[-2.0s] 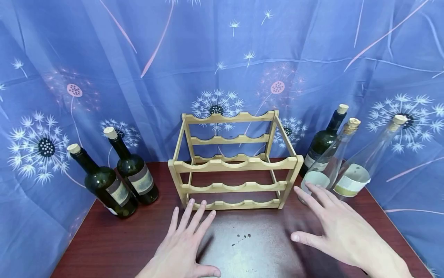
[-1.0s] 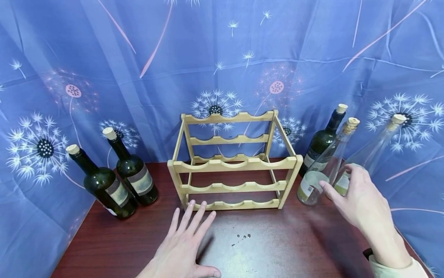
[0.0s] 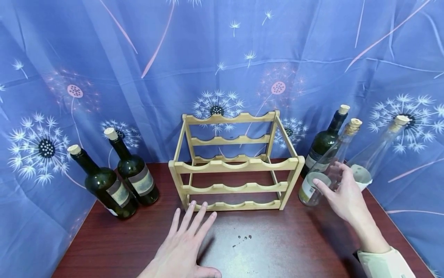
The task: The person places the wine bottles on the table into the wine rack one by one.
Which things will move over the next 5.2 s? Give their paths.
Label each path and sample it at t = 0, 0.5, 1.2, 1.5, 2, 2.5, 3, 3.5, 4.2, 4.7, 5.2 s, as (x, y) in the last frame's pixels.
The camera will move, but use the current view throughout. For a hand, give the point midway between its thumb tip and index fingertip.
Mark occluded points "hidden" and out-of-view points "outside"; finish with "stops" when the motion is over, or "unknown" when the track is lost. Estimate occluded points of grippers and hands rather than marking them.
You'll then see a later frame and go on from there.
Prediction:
clear corked wine bottle with green and white label: (326, 169) (327, 170) (327, 175) (325, 178) (322, 182) (310, 191) (298, 204) (280, 219) (264, 237) (262, 238) (255, 233)
right hand: (328, 171) (327, 174) (326, 180) (326, 184) (322, 189) (306, 198) (291, 208) (270, 222) (257, 239) (256, 242) (257, 235)

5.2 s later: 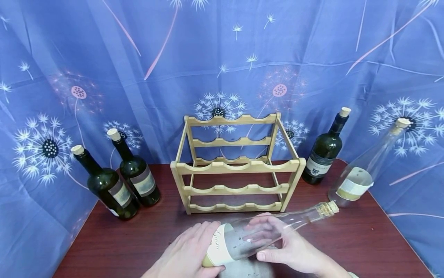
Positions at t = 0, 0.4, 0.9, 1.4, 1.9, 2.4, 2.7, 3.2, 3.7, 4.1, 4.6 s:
clear corked wine bottle with green and white label: (257, 235) (252, 231) (246, 229) (244, 228) (244, 229) (243, 231) (243, 234) (243, 242) (244, 246) (245, 248) (244, 244)
left hand: (225, 246) (221, 242) (216, 238) (213, 236) (212, 238) (212, 239) stops
right hand: (258, 237) (264, 241) (271, 247) (279, 250) (281, 231) (274, 228) (271, 233) (272, 247) (272, 253) (276, 260) (277, 254)

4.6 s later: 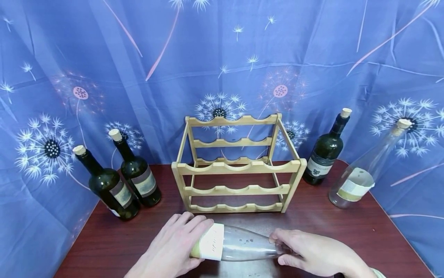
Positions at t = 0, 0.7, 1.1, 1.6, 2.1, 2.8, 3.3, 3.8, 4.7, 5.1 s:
clear corked wine bottle with green and white label: (245, 245) (245, 241) (245, 237) (245, 234) (244, 230) (234, 211) (221, 186) (210, 167) (197, 156) (198, 153)
left hand: (211, 242) (205, 233) (199, 226) (198, 224) (196, 226) (210, 242) (215, 246) stops
right hand: (278, 254) (278, 249) (283, 247) (284, 247) (283, 246) (275, 236) (259, 221) (234, 207) (207, 186) (205, 183)

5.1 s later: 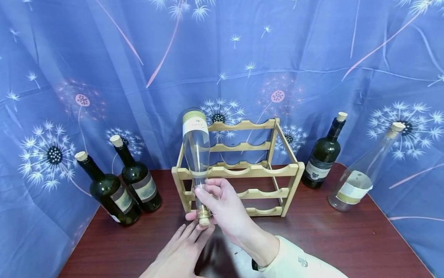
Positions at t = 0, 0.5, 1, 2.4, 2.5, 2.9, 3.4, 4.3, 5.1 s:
left hand: (217, 251) (216, 251) (216, 251) (216, 250) (216, 250) (216, 249) (215, 246) (215, 243) (216, 240)
right hand: (204, 187) (205, 181) (204, 185) (203, 183) (203, 184) (209, 191) (220, 203) (244, 219) (263, 227)

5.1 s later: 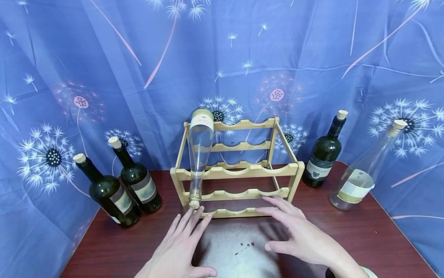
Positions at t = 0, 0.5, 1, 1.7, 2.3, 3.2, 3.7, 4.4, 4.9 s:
clear corked wine bottle with white and yellow label: (367, 168) (367, 168) (367, 168) (367, 168) (367, 168) (366, 169) (365, 168) (362, 171) (358, 172)
right hand: (263, 228) (280, 223) (305, 203) (351, 169) (375, 166) (365, 172) (362, 172) (359, 175) (354, 179)

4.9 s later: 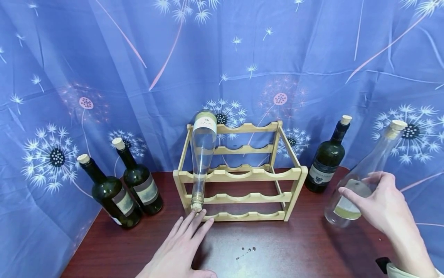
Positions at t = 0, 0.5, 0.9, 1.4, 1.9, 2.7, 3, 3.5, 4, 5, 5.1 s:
clear corked wine bottle with white and yellow label: (363, 178) (360, 181) (352, 184) (333, 191) (314, 195) (297, 203) (287, 209) (274, 218) (267, 222) (252, 219) (252, 219)
left hand: (216, 245) (211, 241) (204, 236) (207, 238) (215, 241) (232, 238) (235, 240) (239, 243) (236, 238) (221, 233) (221, 234)
right hand: (358, 184) (355, 188) (347, 194) (325, 196) (312, 196) (295, 202) (285, 208) (273, 219) (265, 225) (276, 234) (279, 235)

